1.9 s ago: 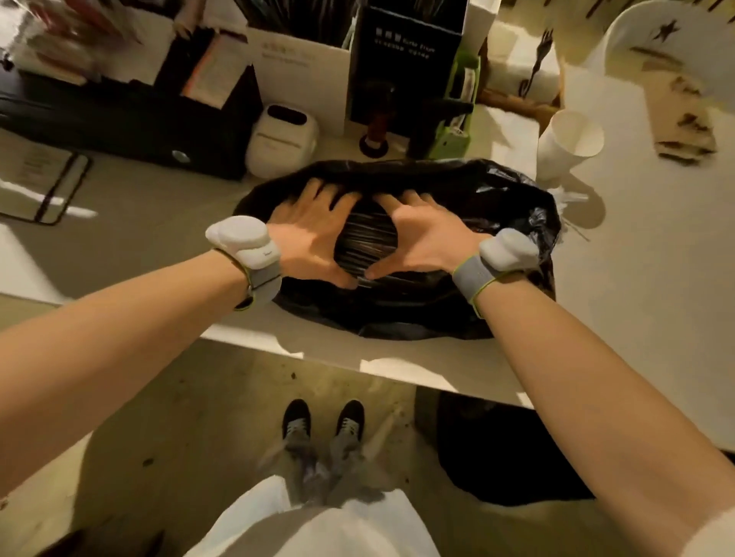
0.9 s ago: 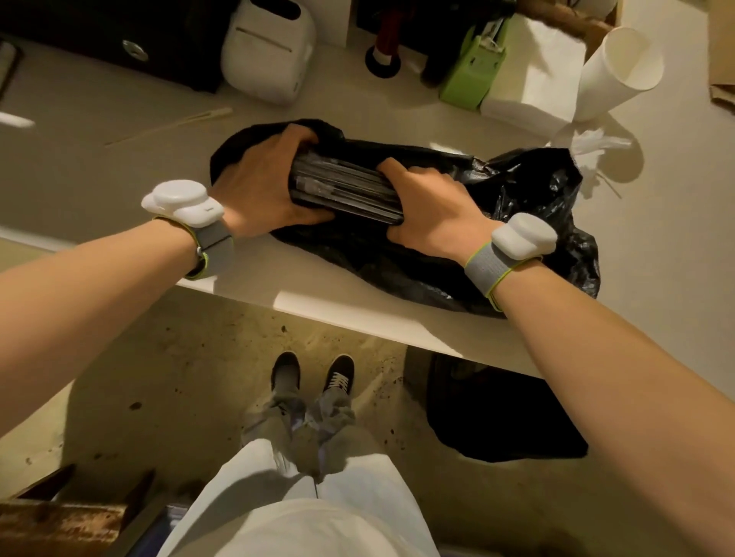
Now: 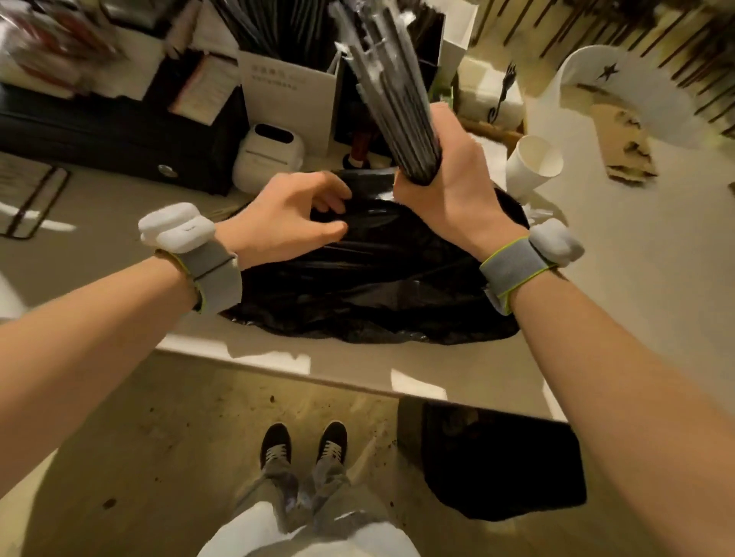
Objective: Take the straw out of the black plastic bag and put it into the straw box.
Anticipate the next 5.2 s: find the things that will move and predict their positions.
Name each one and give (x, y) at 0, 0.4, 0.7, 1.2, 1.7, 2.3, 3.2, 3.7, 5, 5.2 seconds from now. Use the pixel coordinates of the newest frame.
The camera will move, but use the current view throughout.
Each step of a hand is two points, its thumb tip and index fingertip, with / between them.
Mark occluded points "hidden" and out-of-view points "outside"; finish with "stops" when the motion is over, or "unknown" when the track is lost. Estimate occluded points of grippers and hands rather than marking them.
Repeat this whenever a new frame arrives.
thick bundle of wrapped black straws: (408, 132) (388, 59) outside outside outside (396, 33) stops
small bunch of wrapped black straws: hidden hidden (343, 257) (343, 257) (343, 257) (343, 257) (343, 257) (344, 258) (367, 233) (371, 217)
left hand: (345, 225)/(352, 193) (397, 125)/(409, 77) outside outside outside (410, 26)/outside (407, 1)/outside (328, 255)/(329, 247) (322, 282)/(312, 231) (324, 281)/(315, 240)
right hand: (399, 171)/(412, 139) (371, 120)/(392, 30) outside outside outside (386, 44)/outside (434, 44)/(427, 44) (366, 256)/(360, 248) (381, 251)/(374, 238) (383, 232)/(373, 232)

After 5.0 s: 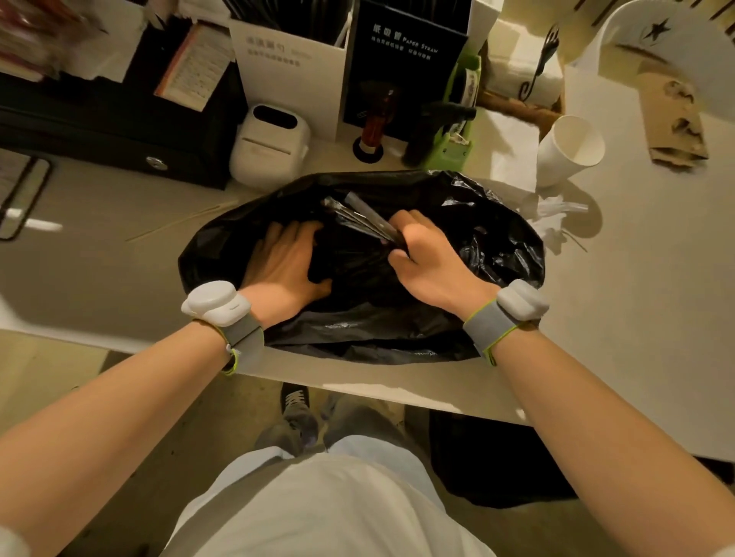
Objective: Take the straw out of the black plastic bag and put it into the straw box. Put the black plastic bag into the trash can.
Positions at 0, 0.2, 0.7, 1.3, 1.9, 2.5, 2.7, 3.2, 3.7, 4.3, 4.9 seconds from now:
black plastic bag: (362, 270) (362, 270) (362, 270) (362, 270) (362, 270) (362, 270) (362, 270) (362, 270) (380, 383) (611, 488) (520, 467)
small bunch of wrapped black straws: (379, 227) (383, 210) (402, 151) outside outside outside outside outside hidden hidden hidden
left hand: (329, 283)/(319, 226) (331, 281)/(322, 235) (382, 222)/(382, 185) outside outside outside outside (392, 212)/(373, 166) (388, 352)/(392, 326) (619, 519)/(616, 472) (524, 474)/(528, 446)
right hand: (394, 252)/(387, 237) (397, 233)/(386, 232) (397, 175)/(385, 181) outside outside (401, 22)/outside (413, 13)/outside (444, 164)/(461, 134) (417, 362)/(431, 310) (601, 482)/(631, 451) (537, 480)/(540, 457)

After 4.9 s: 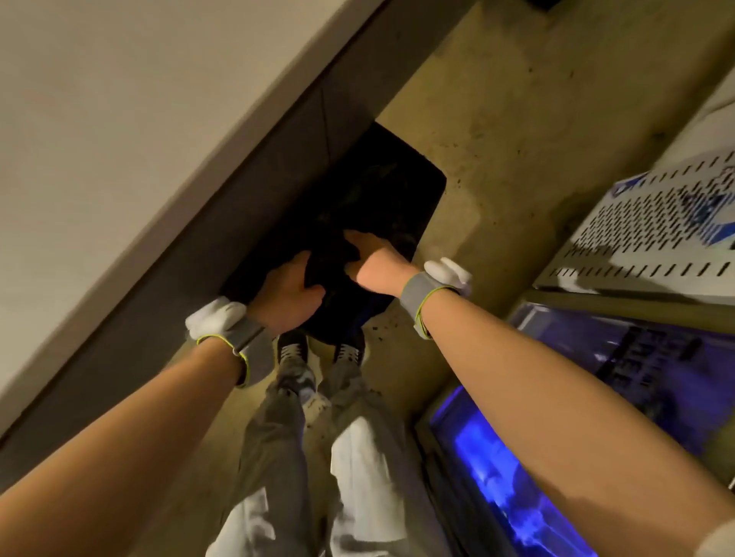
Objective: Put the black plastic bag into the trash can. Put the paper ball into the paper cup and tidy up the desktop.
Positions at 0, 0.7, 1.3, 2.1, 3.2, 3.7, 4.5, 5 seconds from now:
black plastic bag: (333, 270) (336, 254) (295, 293) hidden hidden hidden hidden hidden
left hand: (320, 286)/(311, 248) (335, 272)/(335, 252) (306, 188)/(340, 165) outside outside outside unknown
right hand: (347, 266)/(341, 235) (360, 239)/(360, 224) (326, 149)/(331, 113) outside outside outside unknown

